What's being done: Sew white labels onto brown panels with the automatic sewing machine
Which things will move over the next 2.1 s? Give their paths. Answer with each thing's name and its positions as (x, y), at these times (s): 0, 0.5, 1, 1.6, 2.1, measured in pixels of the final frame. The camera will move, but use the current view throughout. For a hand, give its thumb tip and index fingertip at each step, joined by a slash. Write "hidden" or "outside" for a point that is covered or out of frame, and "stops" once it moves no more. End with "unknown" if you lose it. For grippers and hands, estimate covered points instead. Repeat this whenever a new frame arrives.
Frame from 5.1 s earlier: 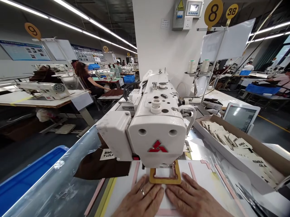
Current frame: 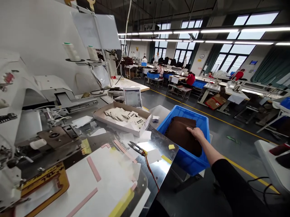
brown fabric panel: (184, 133) (181, 114) outside outside outside
right hand: (186, 125)/(188, 122) (183, 113)/(185, 120) unknown

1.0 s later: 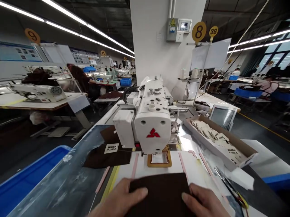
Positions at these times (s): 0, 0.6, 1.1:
brown fabric panel: (159, 196) (156, 196) (155, 174)
left hand: (153, 192)/(151, 197) (144, 174)/(134, 181) (139, 167)/(130, 171)

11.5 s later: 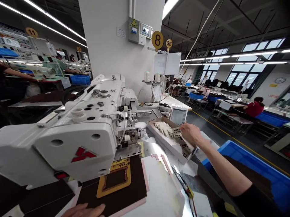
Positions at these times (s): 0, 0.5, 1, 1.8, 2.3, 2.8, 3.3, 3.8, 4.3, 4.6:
brown fabric panel: hidden (111, 190) (111, 190) (115, 204) (115, 206) (116, 207) (107, 212) (106, 208) (107, 210) (104, 210)
white BIMBA Y LOLA label: (179, 131) (126, 203) (111, 212) (113, 184) (113, 183) (112, 185) (110, 185) (106, 188) stops
right hand: (178, 130)/(180, 128) (128, 193)/(137, 204) (112, 196)/(124, 208) (120, 175)/(122, 182) (120, 172)/(123, 178) (121, 175)/(121, 181) (113, 191)/(103, 195) (108, 201)/(106, 195) (107, 203)/(107, 193) (106, 203)/(106, 193)

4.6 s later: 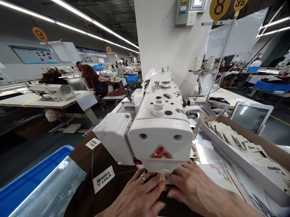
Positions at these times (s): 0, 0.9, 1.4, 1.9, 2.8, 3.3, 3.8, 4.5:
brown fabric panel: (167, 199) (167, 200) (166, 199) (166, 201) (163, 186) (166, 190) (155, 200) (159, 197)
white BIMBA Y LOLA label: (165, 177) (166, 179) (165, 179) (165, 179) (166, 174) (167, 171) (156, 177) (160, 177)
left hand: (164, 204)/(168, 186) (154, 206)/(165, 184) (150, 207)/(165, 184) (154, 206)/(167, 189) (150, 192)/(161, 181) (145, 201)/(155, 185) (148, 211)/(151, 183) (147, 200)/(160, 183)
right hand: (168, 193)/(165, 181) (168, 208)/(166, 183) (166, 210)/(162, 181) (168, 215)/(161, 182) (166, 199)/(167, 178) (181, 195)/(175, 173) (170, 214)/(164, 185) (164, 211)/(162, 182)

